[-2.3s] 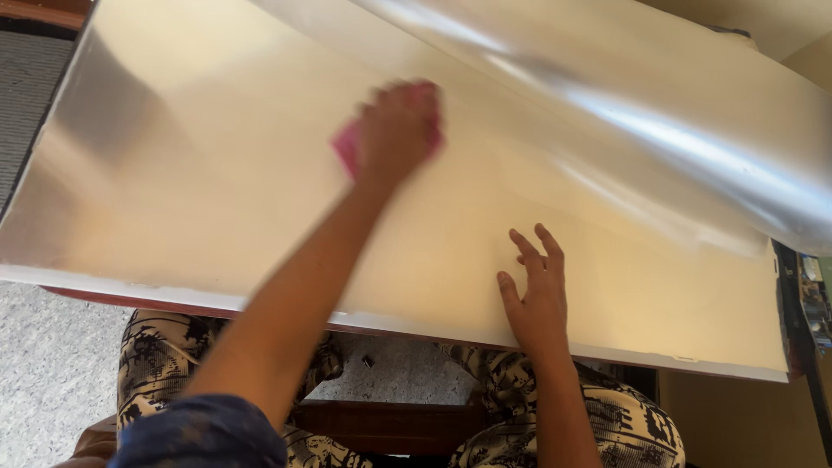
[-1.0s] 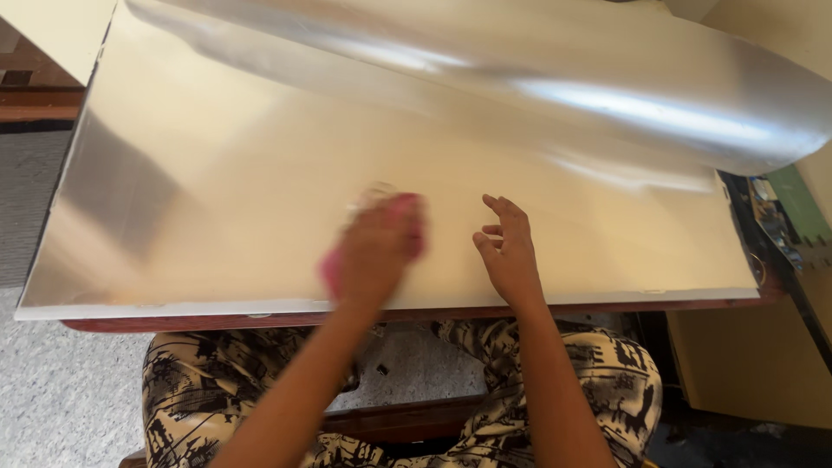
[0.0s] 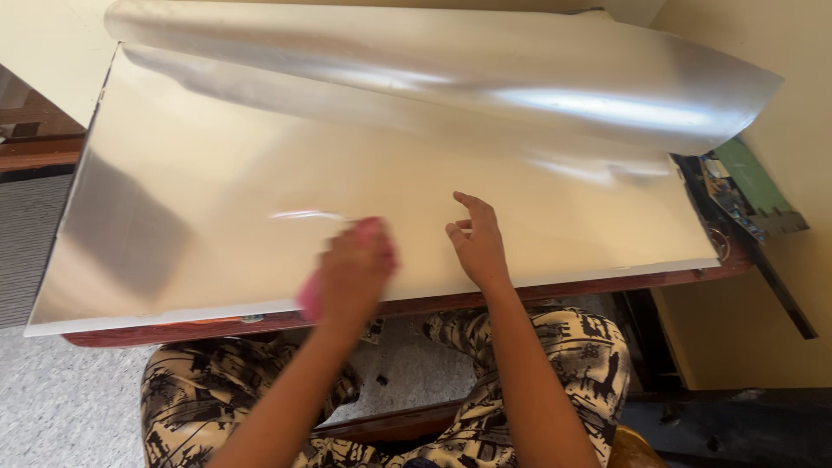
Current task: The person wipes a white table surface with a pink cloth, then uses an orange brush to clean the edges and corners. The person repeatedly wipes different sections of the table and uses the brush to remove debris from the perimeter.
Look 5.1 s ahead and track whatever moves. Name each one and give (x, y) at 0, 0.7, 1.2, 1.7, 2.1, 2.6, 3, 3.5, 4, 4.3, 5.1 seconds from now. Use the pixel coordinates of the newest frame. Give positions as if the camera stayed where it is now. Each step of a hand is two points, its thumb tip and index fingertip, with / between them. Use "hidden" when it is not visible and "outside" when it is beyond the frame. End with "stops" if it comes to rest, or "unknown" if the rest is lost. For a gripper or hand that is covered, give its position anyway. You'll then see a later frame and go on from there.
pink cloth: (351, 266) (390, 242) (392, 264) (428, 249) (430, 250) (527, 208) (505, 181) (404, 140) (618, 202) (515, 224) (487, 207)
large glossy flexible sheet: (455, 62) (455, 62) (455, 62) (455, 62) (455, 62) (455, 62) (455, 62) (455, 62) (455, 62) (455, 62) (481, 71)
left hand: (382, 258)/(370, 226) (378, 214)/(392, 200) (374, 217)/(366, 214) (408, 242)/(393, 223) (414, 253)/(392, 221) (333, 256)/(318, 221) (326, 257)/(308, 219) (330, 255)/(308, 220) (327, 258)/(307, 222) (324, 262)/(306, 225) (420, 105)/(424, 62)
right hand: (451, 227)/(457, 195) (453, 211)/(430, 200) (392, 252)/(401, 220) (446, 224)/(430, 226) (442, 227)/(448, 203) (499, 202)/(504, 192) (477, 179)/(474, 179) (388, 157)/(394, 126) (594, 198)/(622, 174) (508, 214)/(501, 209) (458, 219)/(482, 178)

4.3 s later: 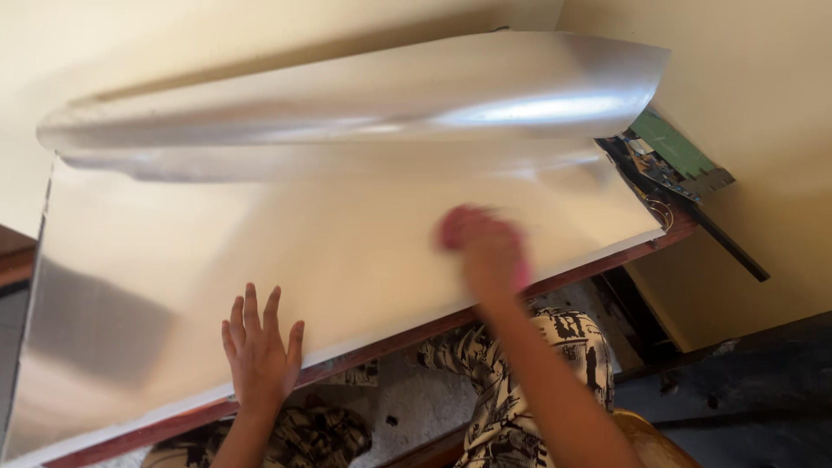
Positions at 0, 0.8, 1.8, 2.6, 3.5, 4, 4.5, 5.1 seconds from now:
pink cloth: (481, 244) (451, 232) (375, 330) (429, 259) (350, 267) (446, 266) (415, 326) (353, 389)
large glossy flexible sheet: (377, 94) (394, 113) (364, 159) (271, 244) (271, 244) (271, 244) (262, 234) (237, 227)
left hand: (298, 323)/(273, 289) (364, 149)/(359, 108) (318, 227)/(306, 190) (188, 401)/(161, 381) (254, 364)/(235, 336) (305, 369)/(298, 340) (324, 350)/(332, 337) (292, 328)/(305, 321)
right hand: (472, 236)/(464, 232) (425, 250)/(440, 205) (415, 345)/(355, 289) (417, 272)/(411, 238) (326, 287)/(305, 269) (442, 274)/(426, 247) (415, 333)/(406, 295) (372, 402)/(345, 385)

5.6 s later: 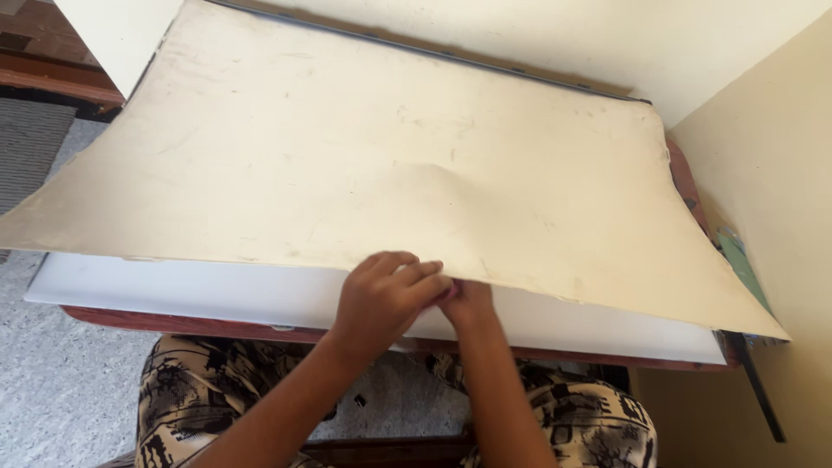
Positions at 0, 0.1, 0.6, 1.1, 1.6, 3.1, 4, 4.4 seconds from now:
pink cloth: (451, 291) (448, 299) (434, 338) (457, 400) (429, 288) (530, 370) (539, 350) (436, 241)
large glossy flexible sheet: (410, 162) (405, 162) (392, 167) (381, 163) (410, 110) (378, 187) (383, 187) (396, 209)
left hand: (439, 281)/(443, 283) (439, 283)/(445, 287) (432, 306)/(435, 292) (416, 305)/(425, 302) (449, 188)/(465, 190) (404, 327)/(409, 323) (406, 322)/(410, 320) (394, 338)/(407, 321)
right hand: (467, 241)/(448, 243) (460, 232)/(441, 229) (464, 298)/(445, 287) (483, 387)/(462, 362) (407, 284)/(387, 268) (559, 396)/(522, 349) (552, 353)/(530, 319) (440, 236)/(445, 237)

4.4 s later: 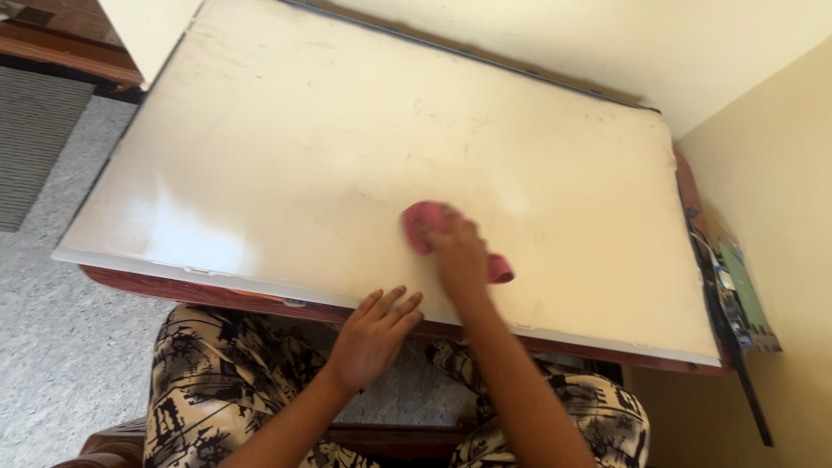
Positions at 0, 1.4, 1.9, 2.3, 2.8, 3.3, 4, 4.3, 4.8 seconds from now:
pink cloth: (446, 238) (601, 287) (445, 259) (413, 250) (447, 240) (409, 259) (202, 220) (287, 216) (487, 243)
left hand: (402, 327)/(416, 311) (402, 331)/(419, 315) (422, 341)/(399, 280) (426, 329)/(422, 305) (413, 215)/(419, 211) (348, 225)/(349, 196) (287, 209)/(242, 188) (356, 214)/(320, 189) (545, 267)/(518, 243)
right hand: (450, 233)/(454, 234) (583, 270)/(578, 263) (437, 266)/(425, 248) (425, 272)/(412, 222) (458, 284)/(433, 263) (375, 277)/(374, 244) (588, 302)/(596, 272) (569, 294)/(572, 265) (578, 290)/(584, 263)

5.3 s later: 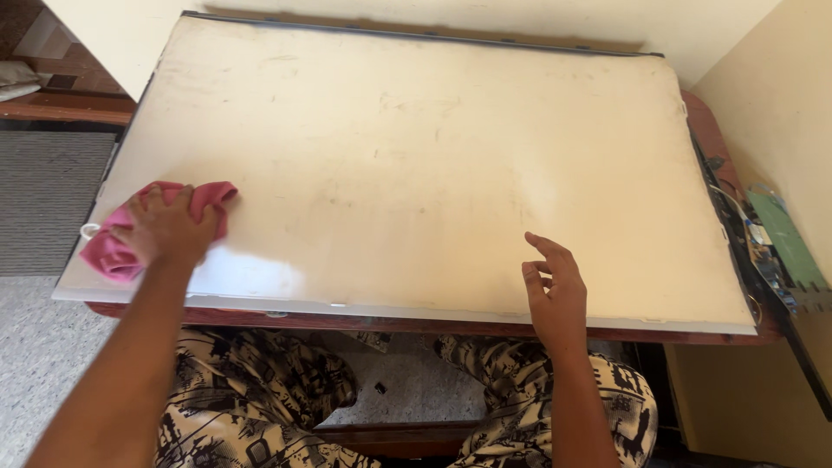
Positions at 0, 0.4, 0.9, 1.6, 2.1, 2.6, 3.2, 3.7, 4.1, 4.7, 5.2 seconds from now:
pink cloth: (156, 229) (406, 210) (387, 186) (286, 165) (236, 138) (467, 128) (189, 92) (228, 169) (240, 251) (261, 207) (267, 144)
left hand: (226, 200)/(190, 185) (461, 226)/(436, 206) (410, 232)/(417, 177) (317, 172)/(303, 144) (267, 146)/(261, 127) (490, 134)/(484, 116) (224, 92)/(208, 70) (262, 166)/(249, 144) (280, 249)/(263, 222) (301, 206)/(284, 180) (303, 145)/(287, 124)
right hand: (527, 264)/(528, 236) (517, 266)/(517, 237) (516, 268)/(509, 239) (515, 263)/(508, 240) (495, 268)/(490, 252) (501, 281)/(498, 260) (499, 284)/(497, 263) (483, 282)/(482, 258) (478, 296)/(476, 270) (475, 289)/(471, 263) (474, 271)/(469, 251)

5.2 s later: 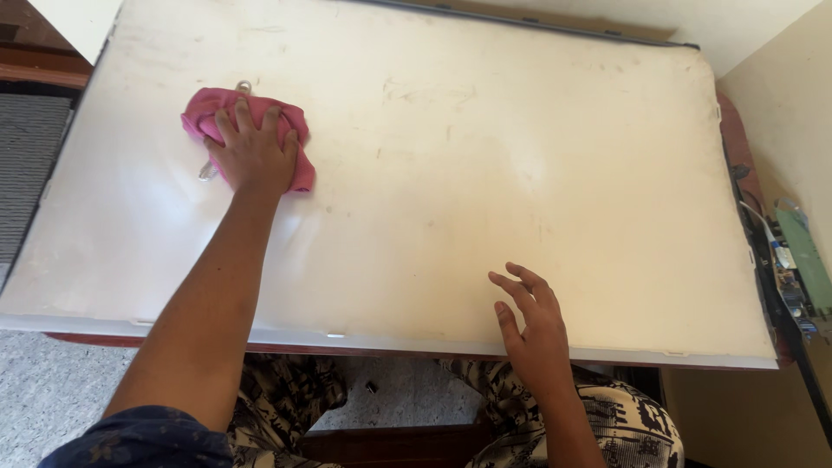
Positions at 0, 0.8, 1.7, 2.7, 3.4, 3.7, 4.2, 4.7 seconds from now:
pink cloth: (250, 137) (312, 256) (322, 240) (631, 298) (415, 284) (415, 291) (410, 293) (330, 259)
orange toothbrush: hidden (168, 412) (168, 412) (168, 412) (182, 426) outside (554, 335) (524, 285)
left hand: (293, 137)/(273, 112) (377, 253)/(340, 212) (239, 239)/(247, 221) (228, 378)/(240, 364) (252, 373)/(258, 360) (275, 386)/(273, 382) (464, 299)/(459, 275) (378, 278)/(367, 239)
right hand: (499, 303)/(492, 278) (455, 361)/(445, 331) (256, 259)/(284, 215) (579, 283)/(620, 252) (372, 316)/(385, 260) (374, 317)/(393, 253) (558, 337)/(552, 295) (524, 284)/(523, 268)

